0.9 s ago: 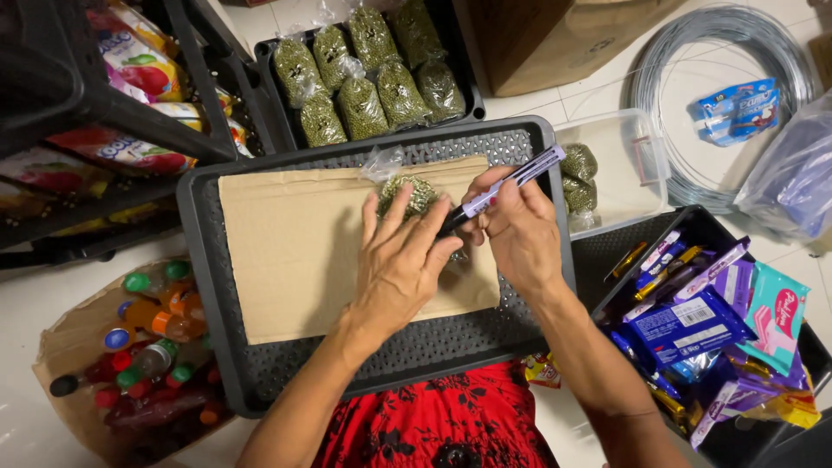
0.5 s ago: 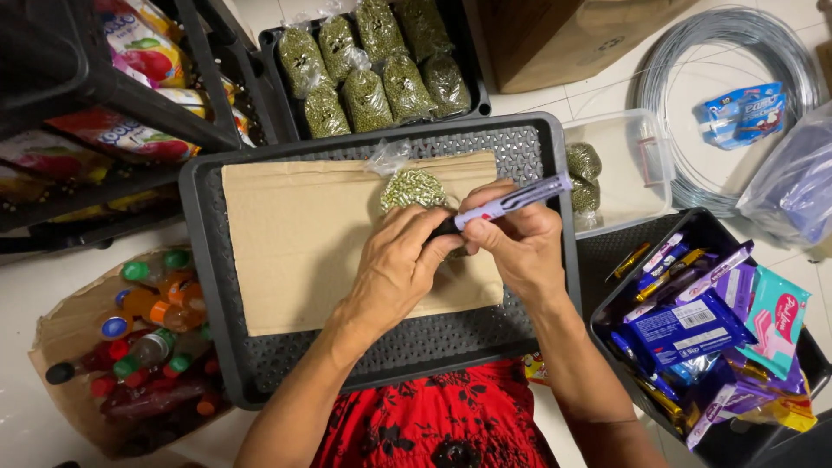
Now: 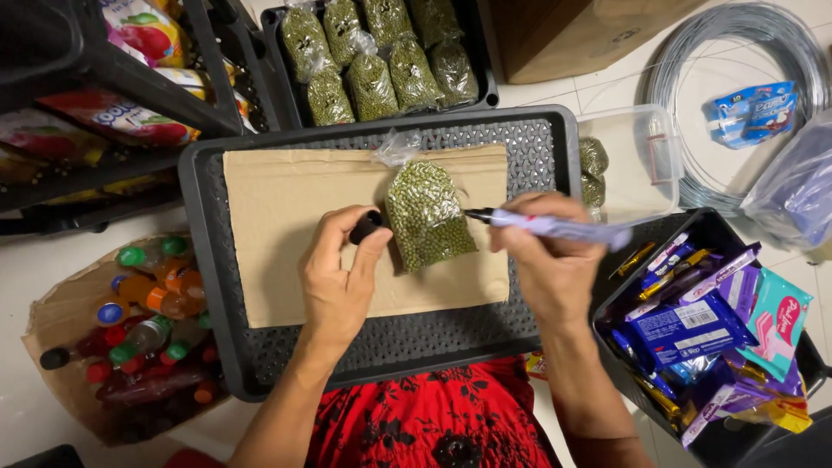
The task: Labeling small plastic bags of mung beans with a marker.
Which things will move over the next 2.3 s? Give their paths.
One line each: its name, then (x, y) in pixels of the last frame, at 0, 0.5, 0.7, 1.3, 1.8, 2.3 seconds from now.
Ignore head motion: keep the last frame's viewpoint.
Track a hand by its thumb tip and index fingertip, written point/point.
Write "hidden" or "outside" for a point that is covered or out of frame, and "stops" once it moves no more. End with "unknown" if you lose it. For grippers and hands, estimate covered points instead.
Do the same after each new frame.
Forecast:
lavender permanent marker: (549, 226) (499, 233) (496, 239) (477, 246) stops
black marker cap: (367, 226) (376, 203) (381, 195) (385, 187) stops
left hand: (387, 233)/(370, 213) (398, 201)/(379, 190) (403, 194)/(382, 183) (405, 188)/(390, 174) stops
right hand: (516, 231)/(536, 210) (469, 238)/(484, 219) (466, 235)/(482, 224) (446, 234)/(462, 233) stops

